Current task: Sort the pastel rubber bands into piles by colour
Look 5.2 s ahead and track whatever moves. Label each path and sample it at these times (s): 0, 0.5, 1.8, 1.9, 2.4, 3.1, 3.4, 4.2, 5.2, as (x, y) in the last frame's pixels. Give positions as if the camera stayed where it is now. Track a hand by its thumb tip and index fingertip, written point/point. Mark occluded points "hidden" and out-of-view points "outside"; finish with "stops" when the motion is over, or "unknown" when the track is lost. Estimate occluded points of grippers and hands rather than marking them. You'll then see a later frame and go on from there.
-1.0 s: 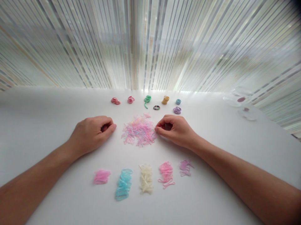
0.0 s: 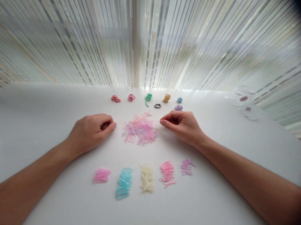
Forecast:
pale purple rubber band: (158, 122) (156, 124) (157, 123) (156, 123) (156, 125) (159, 124) (176, 132) (189, 162) (189, 162)
right hand: (161, 122)/(160, 123) (159, 122)/(160, 126) (158, 120)/(163, 126) (159, 121)/(163, 126) (158, 123)/(160, 126) (162, 124)/(164, 126) (179, 131)/(181, 134) (194, 165)/(194, 166) (195, 164)/(193, 165)

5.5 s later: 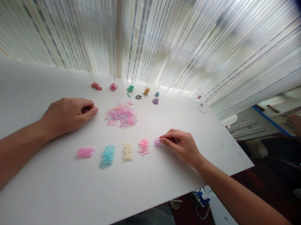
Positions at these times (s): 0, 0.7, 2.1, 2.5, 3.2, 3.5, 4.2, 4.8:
right hand: (159, 139)/(159, 141) (168, 125)/(166, 129) (135, 110)/(134, 112) (140, 105)/(139, 107) (139, 108)/(140, 110) (142, 110)/(141, 111) stops

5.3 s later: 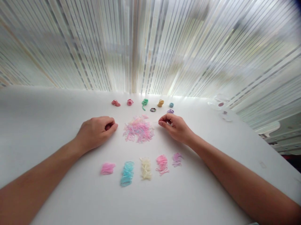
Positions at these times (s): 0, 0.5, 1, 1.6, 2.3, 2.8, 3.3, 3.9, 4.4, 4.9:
pale purple rubber band: (156, 123) (174, 134) (186, 149) (179, 157) hidden hidden hidden hidden hidden hidden
right hand: (160, 122)/(159, 124) (178, 134)/(179, 136) (191, 149)/(191, 152) (184, 158)/(183, 160) (168, 117)/(167, 118) (150, 121)/(151, 123) (147, 129)/(150, 129) (150, 127)/(149, 129) (151, 125)/(150, 128) (152, 123)/(150, 124)

